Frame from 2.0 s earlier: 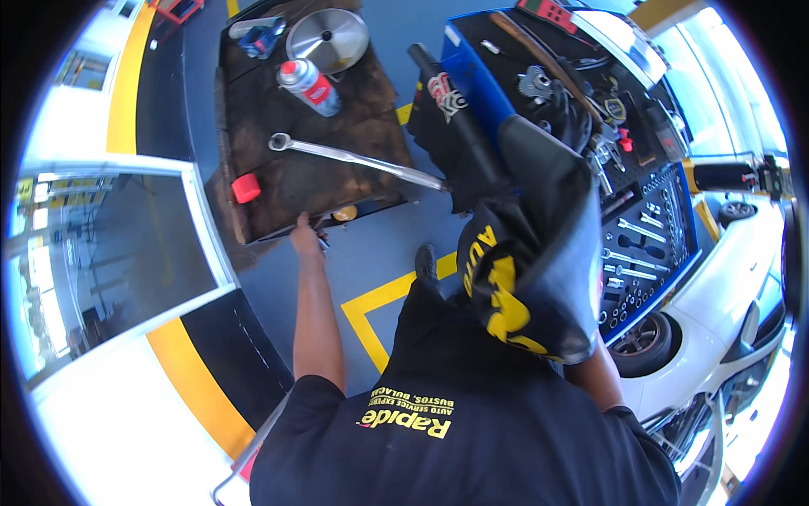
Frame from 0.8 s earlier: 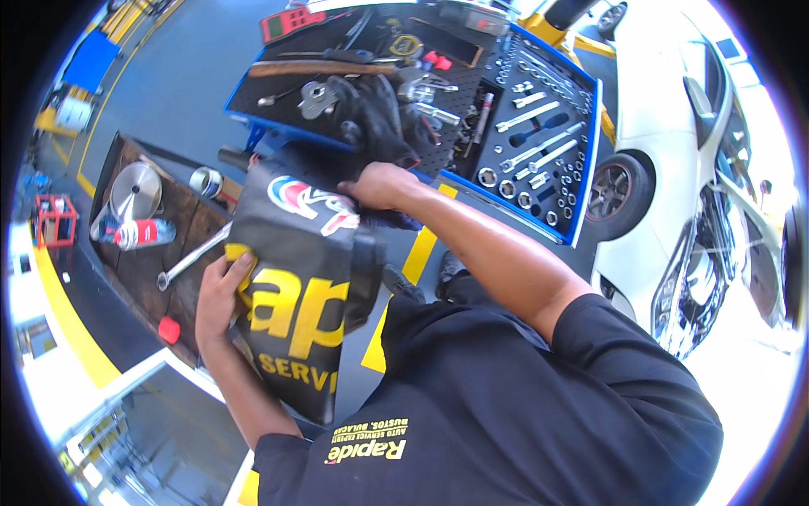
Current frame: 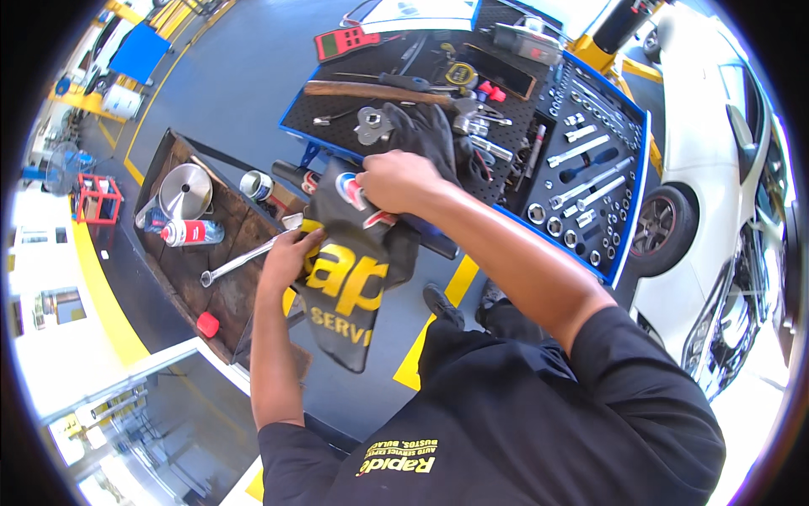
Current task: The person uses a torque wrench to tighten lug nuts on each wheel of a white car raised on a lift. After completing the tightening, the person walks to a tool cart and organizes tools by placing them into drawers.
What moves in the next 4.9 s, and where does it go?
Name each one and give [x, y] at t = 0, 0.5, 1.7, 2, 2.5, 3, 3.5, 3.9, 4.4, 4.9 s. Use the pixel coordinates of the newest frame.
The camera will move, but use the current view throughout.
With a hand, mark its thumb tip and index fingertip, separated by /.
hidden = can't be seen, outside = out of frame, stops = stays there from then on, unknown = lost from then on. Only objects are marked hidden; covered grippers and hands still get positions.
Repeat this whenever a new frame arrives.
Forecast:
black fender cover with yellow lettering: [351, 266] [358, 240] [371, 240] stops
blue and white round rag: [435, 213] [442, 226] [613, 193] [603, 269] [600, 291] [590, 288] [559, 214] [598, 200] [609, 231] [482, 163]
small ratchet with dark green handle: hidden hidden hidden hidden hidden hidden [586, 72] [607, 87] [592, 99] [602, 94]
left hand: [320, 231]/[317, 241] [330, 232]/[315, 230] [614, 261]/[591, 245] [609, 262]/[590, 260] [600, 283]/[589, 291] [592, 280]/[574, 285] [564, 205]/[533, 204] [606, 193]/[581, 197] [609, 220]/[591, 227] [497, 168]/[461, 170]
right hand: [369, 189]/[374, 185] [383, 233]/[374, 201] [640, 179]/[623, 187] [594, 172]/[584, 178] [485, 164]/[474, 145] [484, 160]/[475, 133] [610, 37]/[590, 38] [597, 65]/[598, 66] [587, 83]/[577, 72] [591, 82]/[579, 70]

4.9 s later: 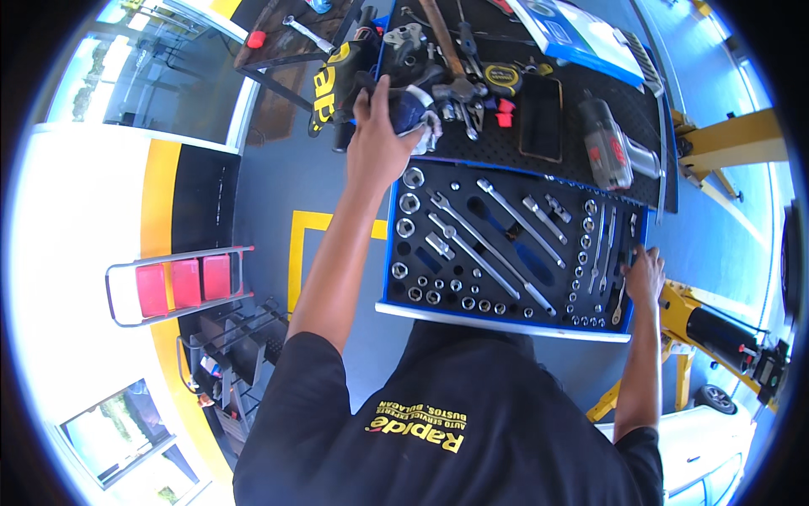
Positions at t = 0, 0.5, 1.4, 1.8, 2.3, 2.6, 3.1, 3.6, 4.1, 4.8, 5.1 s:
blue and white round rag: [415, 116] [342, 191] [476, 190] [359, 177] [424, 112] [427, 125] stops
black work gloves: [402, 73] [395, 125] [630, 127] [609, 100] [626, 112] stops
long chrome extension bar: hidden [419, 65] [419, 65] [419, 65] [467, 116] [508, 170] [561, 414] [439, 423] [341, 279] [377, 265] [371, 280]
chrome deep socket: [428, 131] [428, 131] [428, 131] [428, 131] [493, 162] [556, 200] [613, 426] [496, 397] [490, 271] [456, 267] [442, 266]
left hand: [419, 132]/[392, 98] [341, 185]/[340, 162] [486, 189]/[504, 154] [362, 136]/[357, 135] [403, 117]/[389, 102] [503, 223]/[514, 176] [540, 412]/[525, 394] [499, 408]/[485, 404] [347, 259]/[357, 264] [371, 238]/[384, 252] [365, 255]/[380, 269]
right hand: [626, 265]/[635, 247] [466, 75]/[480, 66] [646, 127]/[647, 117] [588, 91]/[595, 78] [445, 139]/[453, 126] [580, 219]/[577, 197] [615, 429]/[615, 403] [494, 407]/[505, 389] [491, 276]/[491, 257] [460, 273]/[466, 259] [449, 273]/[449, 257]

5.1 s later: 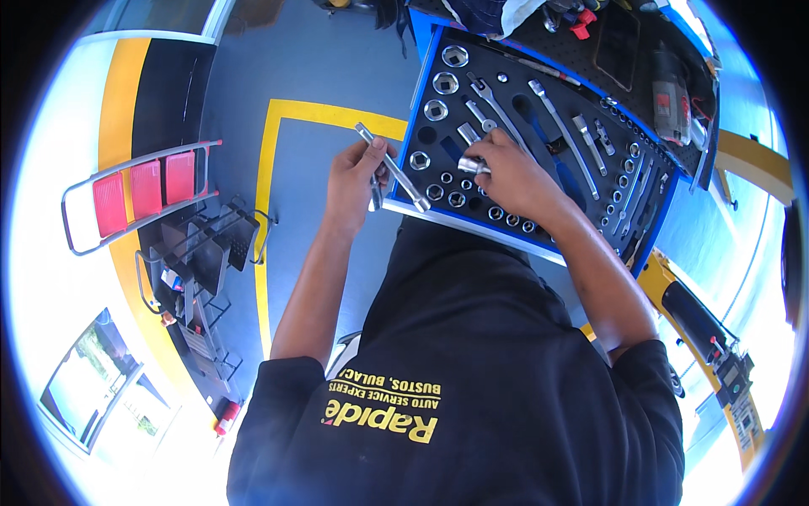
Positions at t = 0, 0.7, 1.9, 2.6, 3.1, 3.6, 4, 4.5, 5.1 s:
blue and white round rag: [496, 15] [496, 15] [496, 15] [496, 15] outside outside outside stops
long chrome extension bar: [393, 167] [389, 188] [639, 222] [648, 191] [642, 195] [653, 182] [651, 195] stops
chrome deep socket: [473, 166] [461, 143] [456, 149] stops
chrome deep socket: [375, 195] [375, 216] hidden hidden hidden hidden hidden hidden hidden
left hand: [380, 136]/[394, 157] [376, 160]/[390, 177] [545, 230]/[543, 219] [452, 139]/[449, 127] outside outside outside outside [585, 297]/[571, 273]
right hand: [477, 175]/[478, 157] [455, 148]/[454, 137] [657, 220]/[647, 212] [641, 204]/[649, 201] [641, 205]/[643, 212] [629, 193]/[642, 196] [547, 155]/[555, 146] [537, 21]/[558, 10] [616, 290]/[611, 278]

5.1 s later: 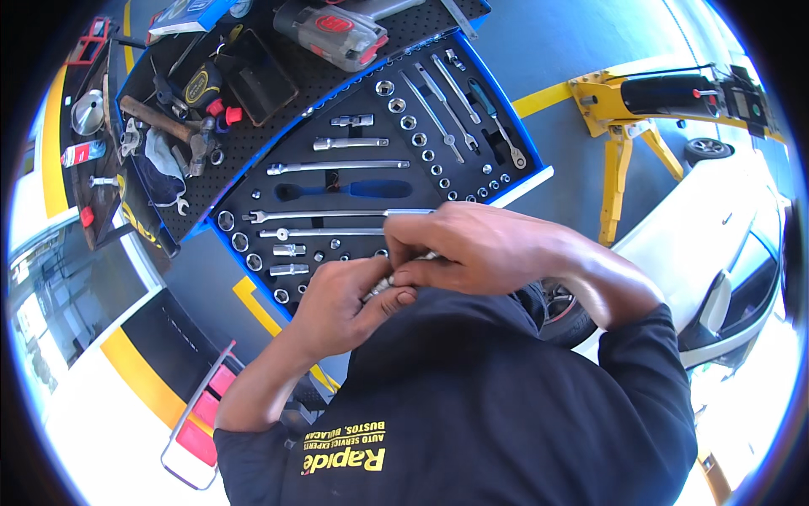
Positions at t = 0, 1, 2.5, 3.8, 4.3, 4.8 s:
blue and white round rag: [161, 171] [161, 171] hidden [149, 173] [162, 223] [227, 218]
chrome deep socket: hidden [353, 271] [335, 294] hidden [177, 269] hidden
chrome deep socket: [198, 154] [198, 154] hidden [181, 164] [136, 249] [160, 224]
short chrome extension bar: [382, 287] [503, 135] [491, 148] hidden hidden hidden
left hand: [415, 304]/[392, 293] [382, 256]/[374, 239] [337, 259]/[338, 246] [145, 180]/[149, 176] [142, 231]/[152, 221] [182, 194]/[199, 192]
right hand: [413, 285]/[414, 269] [500, 145]/[511, 137] [452, 212]/[453, 198] [201, 162]/[180, 140] [171, 247]/[134, 217] [184, 225]/[162, 186]

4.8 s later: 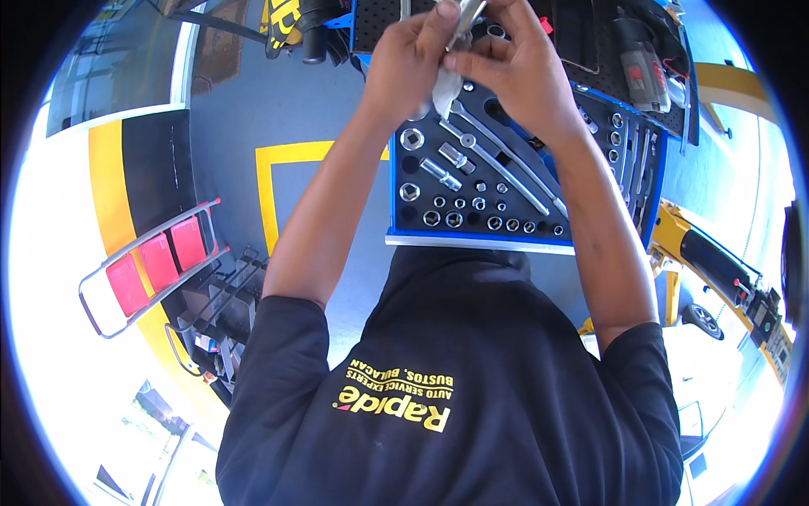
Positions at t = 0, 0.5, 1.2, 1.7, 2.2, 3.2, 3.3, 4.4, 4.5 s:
blue and white round rag: [446, 82] [440, 25] [482, 38] [482, 38] [500, 40] [321, 126] [323, 123] [344, 82] [375, 48]
chrome deep socket: [441, 175] [441, 175] [442, 179] [358, 143] [337, 154] [297, 179] [300, 176] [309, 135] [346, 104]
chrome deep socket: hidden hidden hidden [350, 145] [330, 157] [291, 183] [295, 180] [304, 137] [340, 108]
chrome deep socket: [468, 19] [517, 47] [492, 162] [441, 174] stops
left hand: [467, 21]/[461, 36] outside [428, 185]/[430, 165] [362, 90]/[361, 105] [473, 44]/[449, 25] [291, 130]/[308, 114] [293, 126]/[311, 110] [283, 66]/[337, 52] [320, 36]/[366, 23]
right hand: [465, 48]/outside [526, 37]/[507, 23] [490, 157]/[486, 140] [442, 186]/[446, 172] [455, 188]/[461, 169] [407, 65]/[405, 34] [406, 69]/[405, 43] outside [489, 7]/outside

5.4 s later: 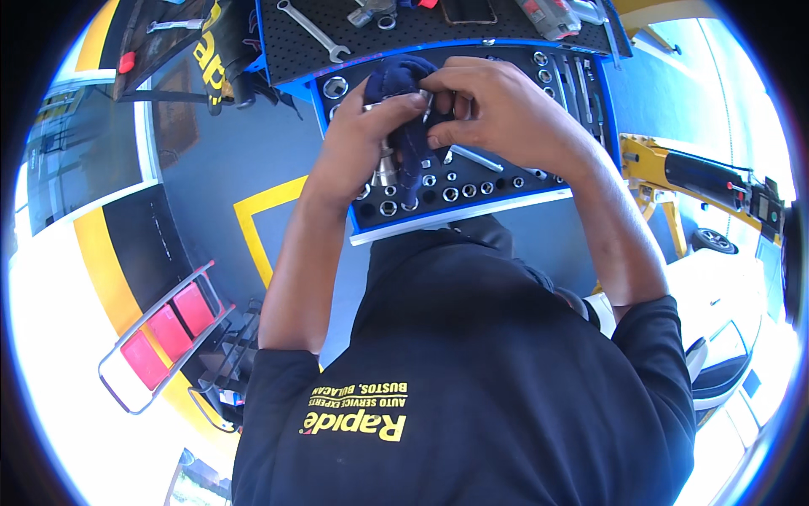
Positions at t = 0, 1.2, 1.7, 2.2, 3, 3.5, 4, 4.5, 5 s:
blue and white round rag: [402, 114] [357, 161] [362, 139] [311, 207] [315, 151] [302, 144] [316, 127] [285, 145] [317, 139]
chrome deep socket: [388, 167] [343, 201] [335, 190] [295, 240] [296, 186] [283, 177] [294, 161] [266, 179] [295, 180]
chrome deep socket: [378, 171] [336, 203] hidden hidden hidden hidden hidden hidden hidden
short chrome socket: [427, 106] [504, 181] stops
wooden-handled hammer: outside outside outside outside hidden outside outside [639, 7] outside
left hand: [422, 101]/[425, 85] [345, 147]/[350, 142] [353, 144]/[356, 128] [292, 192]/[304, 182] [295, 135]/[307, 130] [286, 123]/[296, 118] [297, 106]/[311, 103] [265, 125]/[275, 122] [289, 117]/[293, 116]
right hand: [436, 133]/[436, 98] [502, 190]/[508, 178] [472, 77]/[478, 74] outside outside outside outside [650, 82]/[650, 61] [617, 36]/[618, 21]

